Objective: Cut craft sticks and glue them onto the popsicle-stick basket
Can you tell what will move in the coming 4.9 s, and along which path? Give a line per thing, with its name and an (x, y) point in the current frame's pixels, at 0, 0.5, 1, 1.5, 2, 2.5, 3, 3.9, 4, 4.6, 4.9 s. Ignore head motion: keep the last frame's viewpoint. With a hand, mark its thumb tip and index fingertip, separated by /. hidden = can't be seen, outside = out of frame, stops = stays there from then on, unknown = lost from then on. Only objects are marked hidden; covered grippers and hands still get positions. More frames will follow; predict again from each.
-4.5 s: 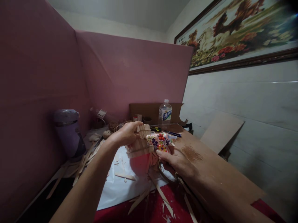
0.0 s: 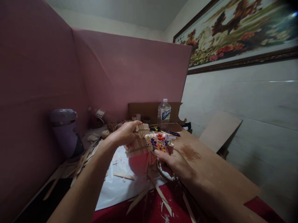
floral hot glue gun: (159, 142) (160, 141) (159, 141) (159, 141) (160, 141) (175, 136) (194, 157) hidden hidden (197, 159) (197, 159)
small cut craft stick piece: hidden hidden hidden hidden hidden hidden hidden hidden (166, 146) (146, 137) (145, 138)
right hand: (155, 151)/(159, 158) (156, 150)/(162, 160) (155, 150)/(162, 161) (155, 150)/(162, 159) (155, 150)/(161, 160) (169, 144)/(175, 158) (198, 160)/(193, 154) (168, 148)/(169, 150) (168, 146)/(167, 148) (147, 138)/(146, 137) (147, 138)/(147, 137)

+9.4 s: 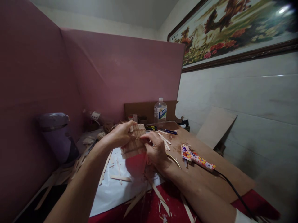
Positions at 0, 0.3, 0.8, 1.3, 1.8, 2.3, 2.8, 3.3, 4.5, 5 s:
small cut craft stick piece: (139, 138) (139, 138) (139, 138) (139, 138) (134, 137) (131, 137) hidden hidden (134, 136) (138, 138)
left hand: (134, 137)/(137, 125) (135, 137)/(137, 125) (136, 137)/(138, 125) (138, 138)/(138, 126) (131, 127)/(132, 125) (128, 125)/(129, 124) (129, 126)/(130, 125) (129, 129)/(133, 126) (128, 127)/(131, 124) (133, 131)/(136, 125)
right hand: (145, 140)/(140, 140) (144, 140)/(140, 140) (144, 141)/(140, 140) (143, 139)/(140, 140) (143, 142)/(144, 138) (140, 149)/(139, 143) (139, 148)/(132, 137) (140, 145)/(133, 136) (144, 140)/(140, 139) (145, 142)/(143, 143)

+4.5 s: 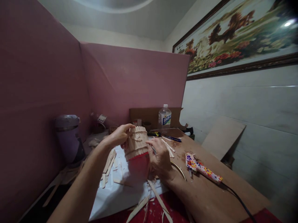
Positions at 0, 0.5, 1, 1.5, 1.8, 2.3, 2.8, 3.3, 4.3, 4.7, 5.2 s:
small cut craft stick piece: (139, 140) (143, 142) (144, 144) (141, 141) (143, 143) (141, 141) (141, 141) (143, 142) (138, 140) stops
left hand: (134, 131)/(136, 129) (138, 135)/(141, 130) (138, 135)/(142, 130) (135, 132)/(138, 130) (137, 135)/(141, 131) (135, 133)/(139, 130) (135, 133)/(138, 130) (137, 134)/(140, 131) (135, 131)/(136, 131) (136, 133)/(138, 131) (135, 133)/(137, 131)
right hand: (149, 145)/(145, 143) (149, 147)/(148, 148) (151, 147)/(150, 150) (154, 146)/(149, 146) (150, 147)/(147, 150) (153, 142)/(152, 145) (149, 146)/(147, 147) (149, 147)/(147, 148) (148, 151)/(145, 151) (149, 150)/(146, 153) (156, 143)/(153, 142)

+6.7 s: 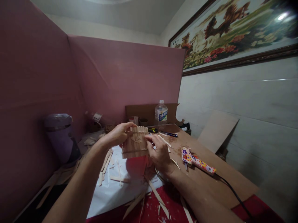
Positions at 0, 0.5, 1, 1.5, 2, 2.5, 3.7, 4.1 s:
left hand: (133, 133)/(137, 130) (133, 134)/(138, 130) (135, 134)/(139, 130) (134, 134)/(138, 130) (135, 135)/(139, 130) (135, 135)/(140, 130) stops
right hand: (149, 142)/(145, 139) (148, 141)/(146, 142) (149, 141)/(148, 142) (149, 141)/(147, 142) (151, 139)/(147, 136) (153, 143)/(144, 135) (161, 131)/(160, 134) (156, 134)/(152, 134)

